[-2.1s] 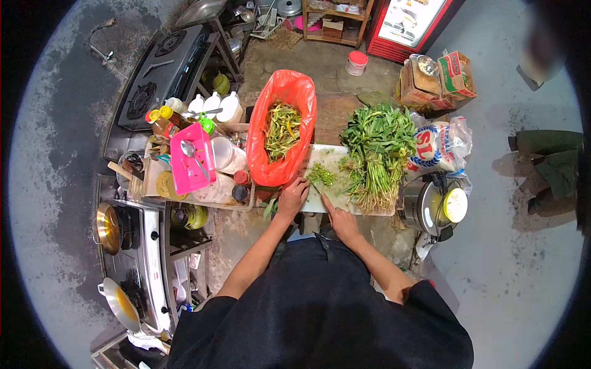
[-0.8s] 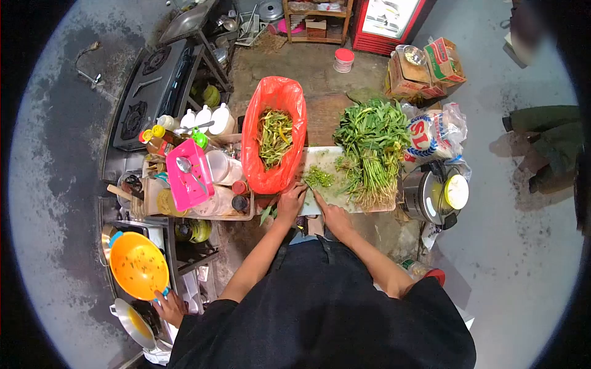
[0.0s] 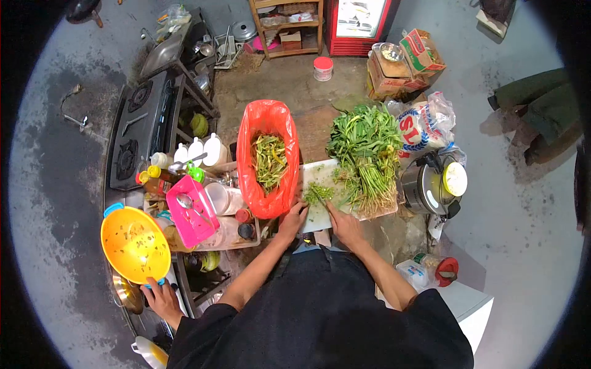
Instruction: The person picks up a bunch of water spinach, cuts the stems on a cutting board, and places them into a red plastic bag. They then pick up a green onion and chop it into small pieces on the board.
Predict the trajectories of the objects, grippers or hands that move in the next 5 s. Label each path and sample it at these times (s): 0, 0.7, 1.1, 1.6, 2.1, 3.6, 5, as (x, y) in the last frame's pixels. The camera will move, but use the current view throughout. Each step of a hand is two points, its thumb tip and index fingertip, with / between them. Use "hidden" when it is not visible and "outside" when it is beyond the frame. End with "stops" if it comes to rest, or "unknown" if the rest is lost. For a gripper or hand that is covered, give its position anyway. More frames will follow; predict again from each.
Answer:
right hand: (332, 215)/(327, 196) (327, 222)/(320, 205) (331, 224)/(323, 205) (327, 221)/(320, 203) (328, 222)/(320, 202) (327, 225)/(318, 205) (330, 227)/(321, 208)

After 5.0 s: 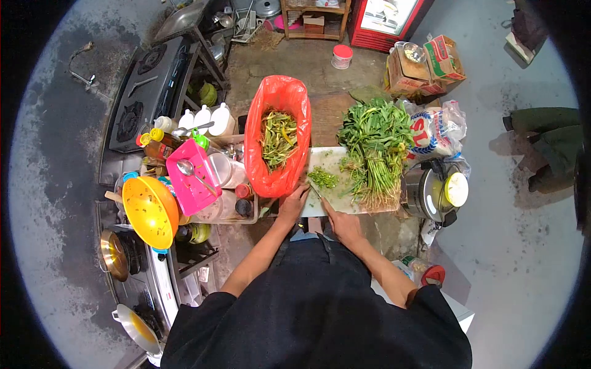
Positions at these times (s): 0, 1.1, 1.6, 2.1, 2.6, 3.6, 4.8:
green onion stalks: (307, 186) (309, 189) (277, 207) (275, 206) (276, 206) (276, 207) (306, 189)

